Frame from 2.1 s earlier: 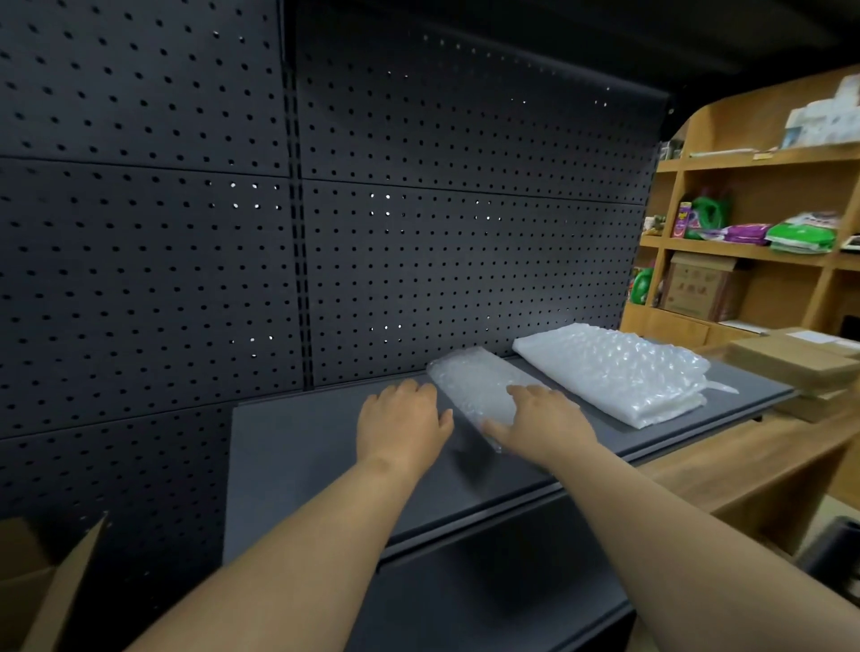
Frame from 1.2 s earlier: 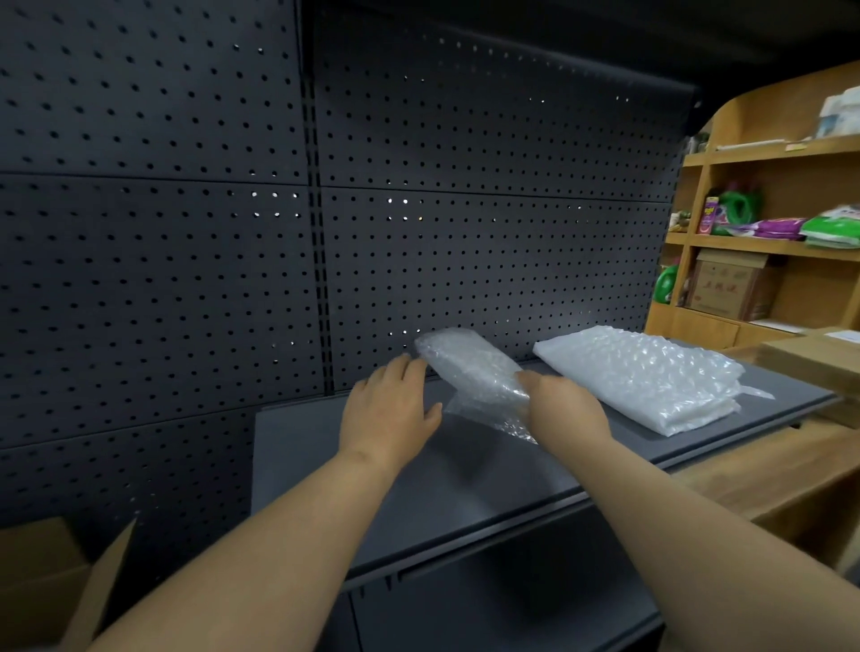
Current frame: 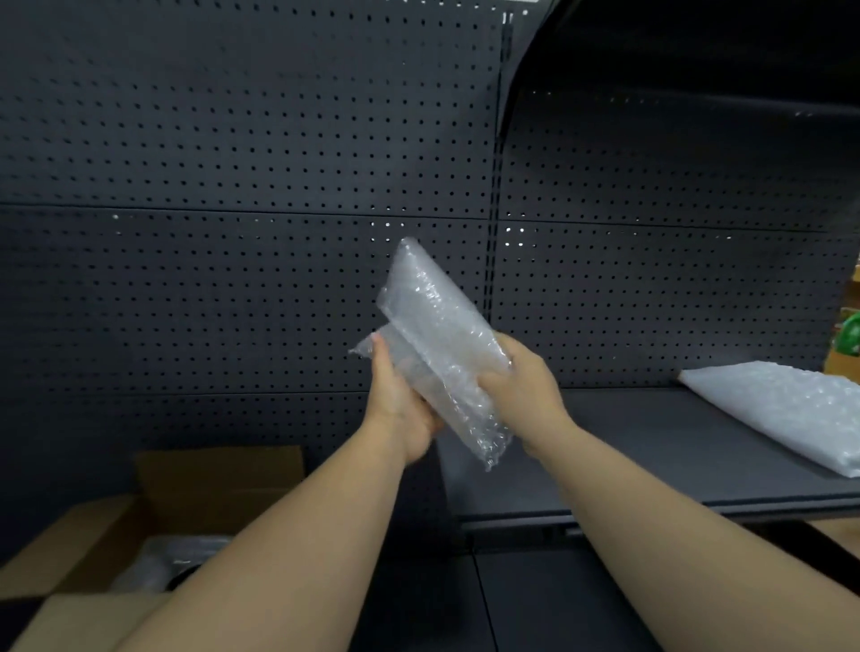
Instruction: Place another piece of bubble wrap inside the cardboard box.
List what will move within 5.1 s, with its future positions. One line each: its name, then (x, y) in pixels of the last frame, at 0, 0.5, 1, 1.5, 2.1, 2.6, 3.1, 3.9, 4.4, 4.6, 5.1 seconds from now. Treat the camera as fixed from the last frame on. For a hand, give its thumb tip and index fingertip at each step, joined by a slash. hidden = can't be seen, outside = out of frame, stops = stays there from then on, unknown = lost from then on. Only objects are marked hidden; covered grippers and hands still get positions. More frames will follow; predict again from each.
small clear bubble wrap: (441, 350) (211, 391) (102, 456) (173, 473) (172, 494) (177, 511) (186, 574) (177, 591) (177, 597) (181, 604) (178, 616)
left hand: (371, 328)/(438, 339) (227, 398)/(245, 413) (116, 460)/(137, 460) (125, 469)/(88, 433) (138, 507)/(156, 471) (135, 523)/(164, 482) (144, 577)/(176, 559) (140, 599)/(180, 585) (157, 585)/(165, 600) (145, 598)/(153, 610) (142, 615)/(159, 605)
right hand: (488, 376)/(470, 335) (226, 428)/(242, 401) (85, 470)/(125, 454) (190, 493)/(207, 469) (187, 500)/(184, 466) (204, 516)/(199, 488) (218, 567)/(217, 549) (184, 581)/(192, 572) (179, 598)/(190, 591) (199, 605)/(202, 595) (201, 627)/(202, 605)

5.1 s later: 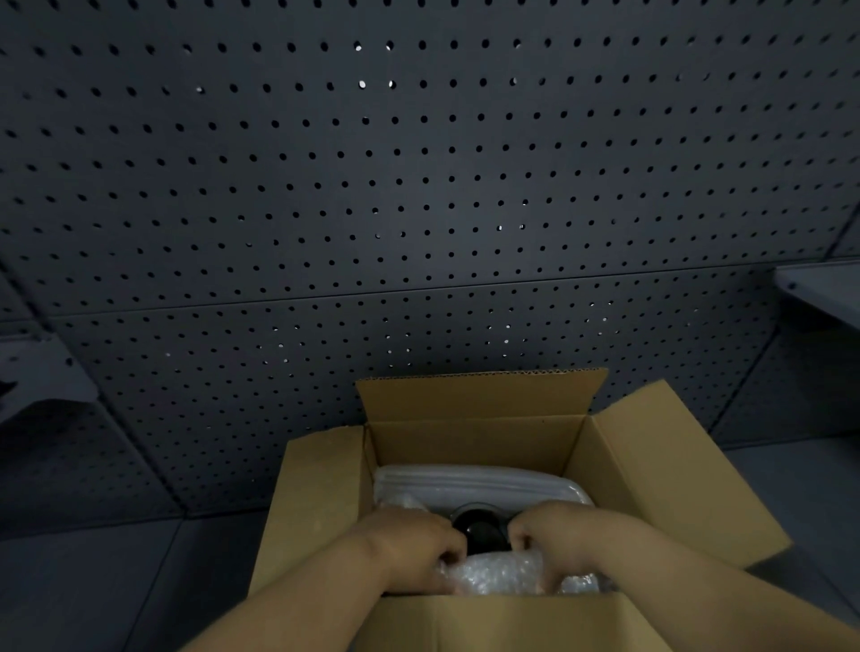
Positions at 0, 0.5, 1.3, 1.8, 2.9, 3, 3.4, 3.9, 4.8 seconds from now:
left hand: (460, 579)/(456, 557) (459, 574)/(459, 555) (467, 570)/(449, 460) (470, 560)/(449, 469) (464, 555)/(452, 473) (477, 542)/(454, 472) (472, 578)/(458, 472) (469, 588)/(451, 470) (479, 561)/(452, 477)
right hand: (540, 587)/(519, 557) (551, 571)/(534, 552) (542, 577)/(519, 456) (556, 545)/(521, 455) (500, 551)/(515, 459) (503, 555)/(516, 460) (510, 572)/(503, 459) (524, 584)/(503, 466) (533, 576)/(493, 475)

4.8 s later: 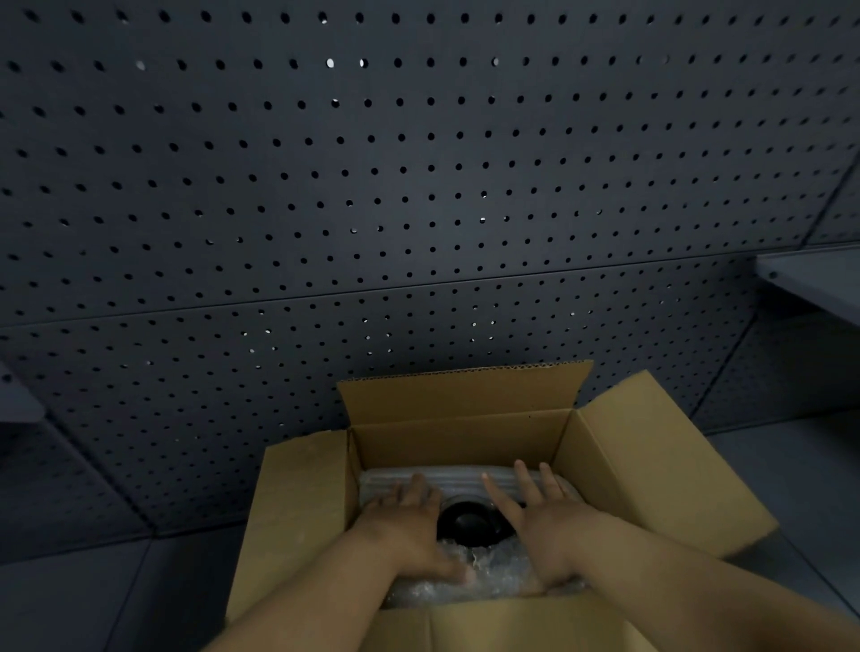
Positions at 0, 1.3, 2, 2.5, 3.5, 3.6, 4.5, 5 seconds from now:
small clear bubble wrap: (489, 571) (504, 566) (504, 575) (505, 579) (497, 575) stops
left hand: (471, 567)/(440, 480) (469, 579)/(440, 475) (473, 586)/(439, 468) (470, 588)/(437, 468) (452, 589)/(431, 474) stops
right hand: (526, 579)/(482, 476) (528, 574)/(508, 459) (539, 573)/(506, 462) (549, 571)/(510, 467) (553, 562)/(519, 460) (550, 563)/(519, 461) (557, 545)/(518, 460) (557, 552)/(519, 463)

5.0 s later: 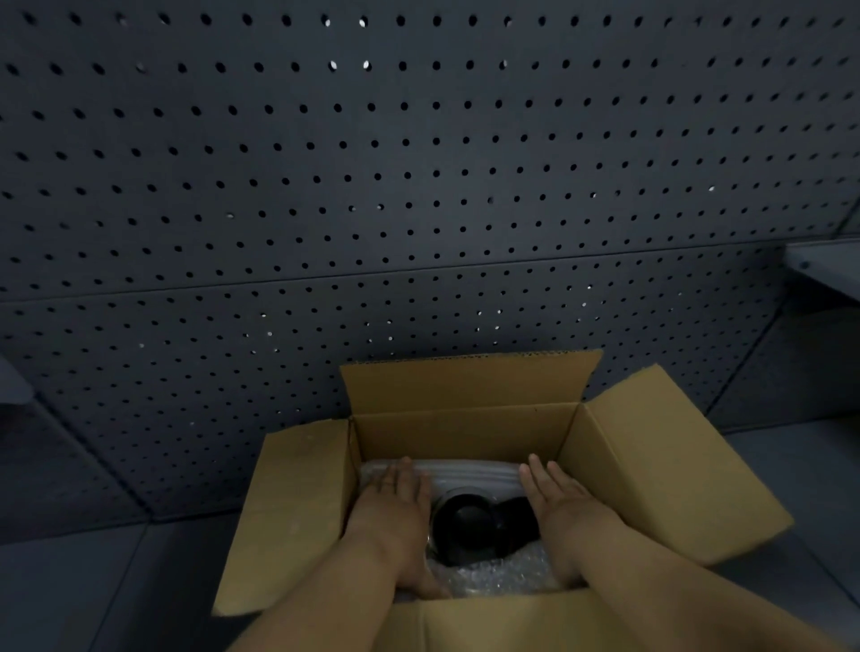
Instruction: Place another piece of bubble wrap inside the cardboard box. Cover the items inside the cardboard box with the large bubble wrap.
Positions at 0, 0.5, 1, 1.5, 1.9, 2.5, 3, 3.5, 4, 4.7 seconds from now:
small clear bubble wrap: (497, 577) (501, 572) (496, 574) (527, 578) (527, 578) hidden hidden hidden hidden hidden
left hand: (451, 587)/(431, 462) (450, 581)/(430, 464) (446, 587)/(428, 470) (446, 573)/(431, 476) (525, 349)/(472, 357) outside outside outside outside outside
right hand: (561, 553)/(523, 459) (544, 565)/(520, 454) (529, 575)/(517, 456) (538, 533)/(518, 424) (624, 371)/(618, 351) outside outside outside outside outside

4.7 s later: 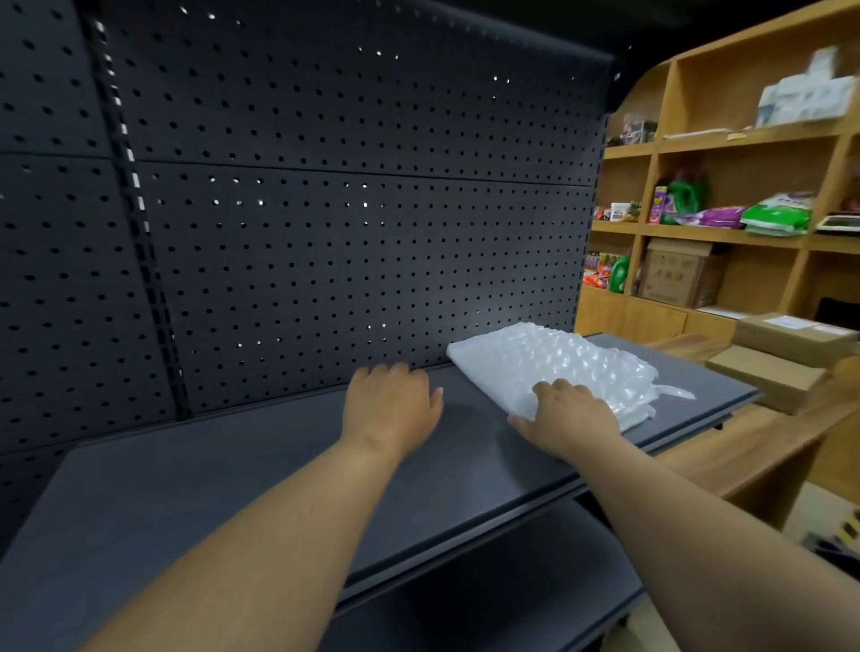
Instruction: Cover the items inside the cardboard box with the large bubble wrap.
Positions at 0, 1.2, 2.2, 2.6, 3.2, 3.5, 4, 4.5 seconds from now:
large white bubble wrap: (558, 370) (403, 365) outside outside outside outside outside outside
left hand: (435, 380)/(408, 389) (294, 399)/(307, 349) unknown
right hand: (512, 412)/(539, 393) (422, 381)/(378, 345) outside unknown

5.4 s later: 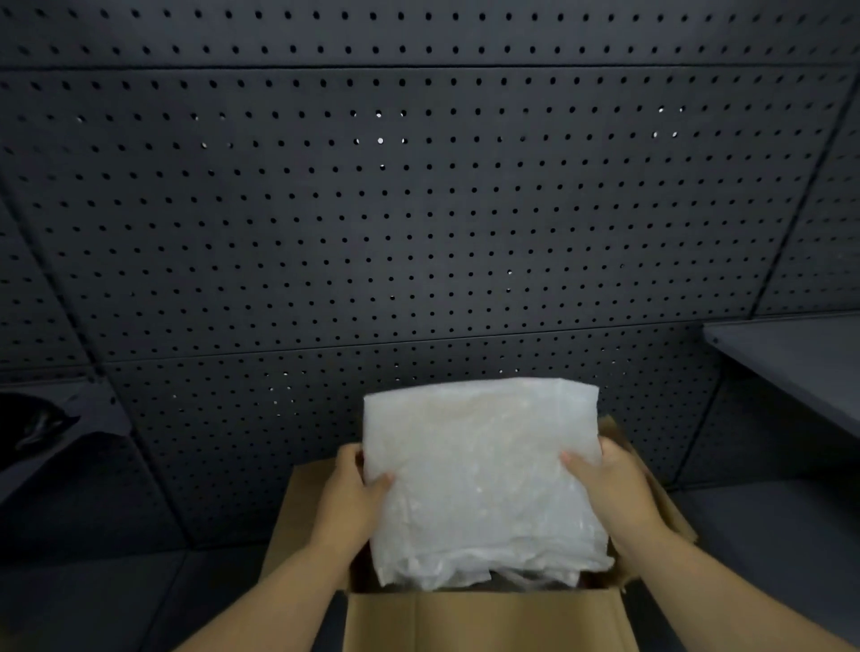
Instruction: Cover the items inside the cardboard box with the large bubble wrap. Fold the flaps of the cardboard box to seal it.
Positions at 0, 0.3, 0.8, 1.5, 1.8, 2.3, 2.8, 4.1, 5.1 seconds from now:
large white bubble wrap: (484, 481) (480, 505) (475, 504) (471, 523) stops
brown cardboard box: (484, 602) (484, 602) (484, 602) (484, 602) (484, 602) (484, 602) (484, 602) (469, 550) (478, 544)
left hand: (394, 466)/(375, 443) (402, 471)/(383, 441) (460, 507)/(452, 457) (459, 530)/(451, 493) (462, 541)/(452, 480) (466, 559)/(456, 488) (412, 482)/(396, 450) (297, 490)/(299, 516) (434, 504)/(436, 506)
right hand: (560, 453)/(560, 454) (547, 483)/(576, 424) (489, 495)/(494, 455) (486, 523)/(485, 491) (481, 519)/(483, 475) (479, 528)/(485, 487) (541, 451)/(541, 419) (514, 465)/(516, 403) (510, 481)/(518, 384)

